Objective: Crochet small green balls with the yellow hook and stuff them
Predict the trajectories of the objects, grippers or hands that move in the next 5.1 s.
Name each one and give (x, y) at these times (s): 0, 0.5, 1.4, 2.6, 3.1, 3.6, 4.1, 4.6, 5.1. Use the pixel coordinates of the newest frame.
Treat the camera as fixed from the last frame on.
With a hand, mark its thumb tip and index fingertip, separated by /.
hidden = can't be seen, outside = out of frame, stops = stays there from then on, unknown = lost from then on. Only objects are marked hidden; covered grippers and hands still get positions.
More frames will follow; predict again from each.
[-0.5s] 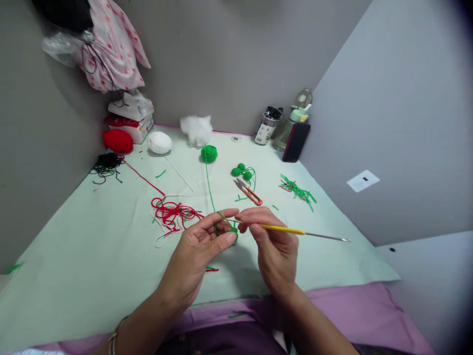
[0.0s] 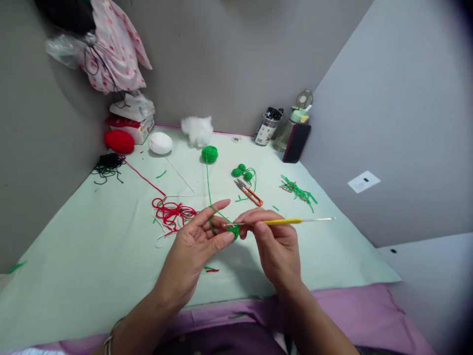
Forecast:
yellow crochet hook: (281, 222) (288, 233) (265, 270) (274, 210) (279, 221) (291, 237) (283, 280) (281, 234) (280, 216)
right hand: (255, 222)/(245, 223) (258, 231)/(243, 232) (239, 238)/(227, 231) (261, 209)/(253, 216) (253, 220)/(244, 221) (259, 232)/(244, 230) (241, 244)/(226, 237) (250, 226)/(237, 226) (256, 218)/(245, 219)

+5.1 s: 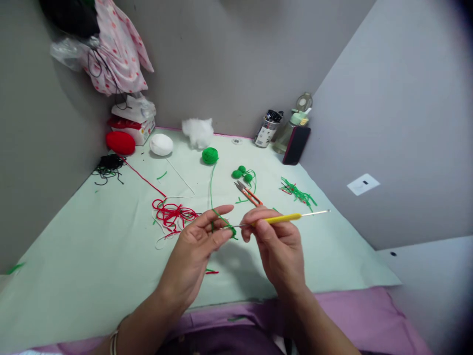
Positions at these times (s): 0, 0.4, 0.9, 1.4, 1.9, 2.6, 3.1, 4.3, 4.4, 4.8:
yellow crochet hook: (281, 219) (280, 219) (282, 275) (283, 226) (288, 221) (287, 225) (295, 237) (279, 216) (282, 218) (251, 283)
right hand: (256, 220)/(245, 221) (257, 220)/(245, 221) (246, 247)/(229, 243) (257, 226)/(247, 227) (259, 223)/(249, 223) (259, 225)/(246, 227) (255, 231)/(243, 228) (262, 219)/(247, 223) (262, 221)/(248, 224) (238, 246)/(225, 240)

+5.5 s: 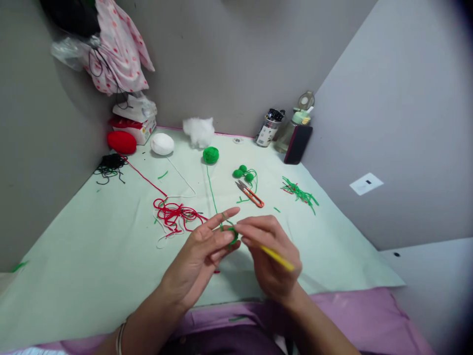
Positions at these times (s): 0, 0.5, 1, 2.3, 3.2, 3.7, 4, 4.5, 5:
yellow crochet hook: (278, 258) (278, 223) (279, 220) (290, 252) (291, 225) (270, 266) (286, 215) (281, 213) (251, 285)
left hand: (237, 226)/(236, 207) (237, 231)/(232, 207) (239, 228)/(234, 203) (232, 227)/(225, 205) (231, 224)/(228, 201) (239, 227)/(232, 203) (237, 228)/(234, 208) (237, 229)/(232, 207) (236, 231)/(229, 203)
right hand: (248, 237)/(236, 231) (254, 223)/(244, 221) (256, 221)/(246, 222) (253, 240)/(239, 238) (268, 224)/(258, 226) (241, 237)/(231, 230) (263, 219)/(253, 221) (264, 215)/(252, 220) (239, 244)/(224, 242)

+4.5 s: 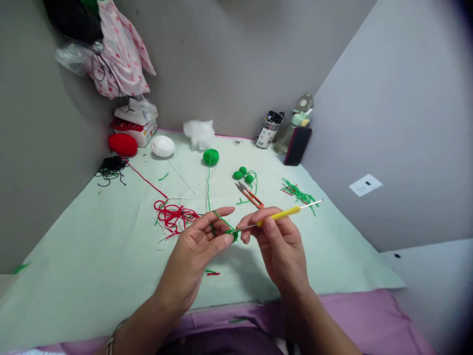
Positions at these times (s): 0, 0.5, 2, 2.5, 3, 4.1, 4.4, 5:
yellow crochet hook: (281, 215) (252, 286) (285, 218) (253, 287) (283, 243) (287, 221) (285, 278) (284, 238)
right hand: (264, 217)/(252, 222) (239, 246)/(225, 243) (264, 222)/(251, 225) (238, 248)/(222, 242) (246, 237)/(235, 233) (265, 225)/(252, 226) (248, 251)/(233, 243) (251, 234)/(241, 230)

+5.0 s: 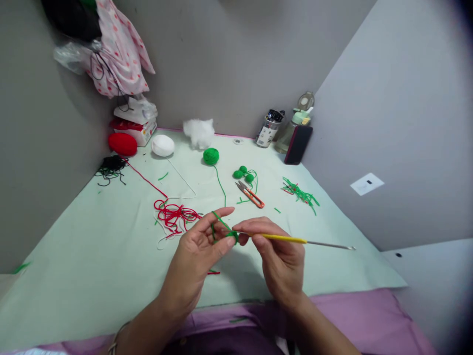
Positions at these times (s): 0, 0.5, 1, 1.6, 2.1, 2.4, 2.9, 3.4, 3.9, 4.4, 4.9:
yellow crochet hook: (284, 238) (281, 227) (286, 226) (293, 249) (259, 278) (284, 225) (285, 219) (261, 287) (276, 251) (280, 234) (289, 226)
right hand: (250, 234)/(240, 229) (260, 227)/(248, 228) (265, 227)/(250, 226) (256, 238)/(244, 231) (246, 240)/(232, 232) (261, 223)/(249, 224) (266, 221)/(251, 224) (245, 248)/(230, 242) (245, 237)/(234, 230) (253, 229)/(242, 227) (267, 227)/(252, 227)

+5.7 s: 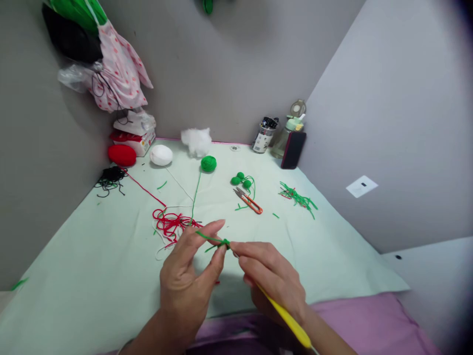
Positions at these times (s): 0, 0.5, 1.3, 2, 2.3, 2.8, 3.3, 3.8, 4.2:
yellow crochet hook: (288, 319) (289, 282) (265, 279) (291, 243) (291, 244) (295, 266) (285, 264) (281, 247) (285, 232)
left hand: (227, 241)/(222, 223) (231, 238)/(225, 213) (232, 237)/(231, 216) (230, 239)/(223, 236) (230, 239)/(225, 237) (231, 242)/(226, 242) (233, 240)/(224, 217) (235, 240)/(220, 208) (232, 237)/(221, 209)
right hand: (243, 276)/(235, 255) (249, 257)/(235, 251) (244, 250)/(230, 244) (262, 240)/(251, 239) (260, 241)/(250, 240) (255, 256)/(243, 251) (251, 247)/(241, 241) (248, 241)/(242, 240) (261, 235)/(252, 237)

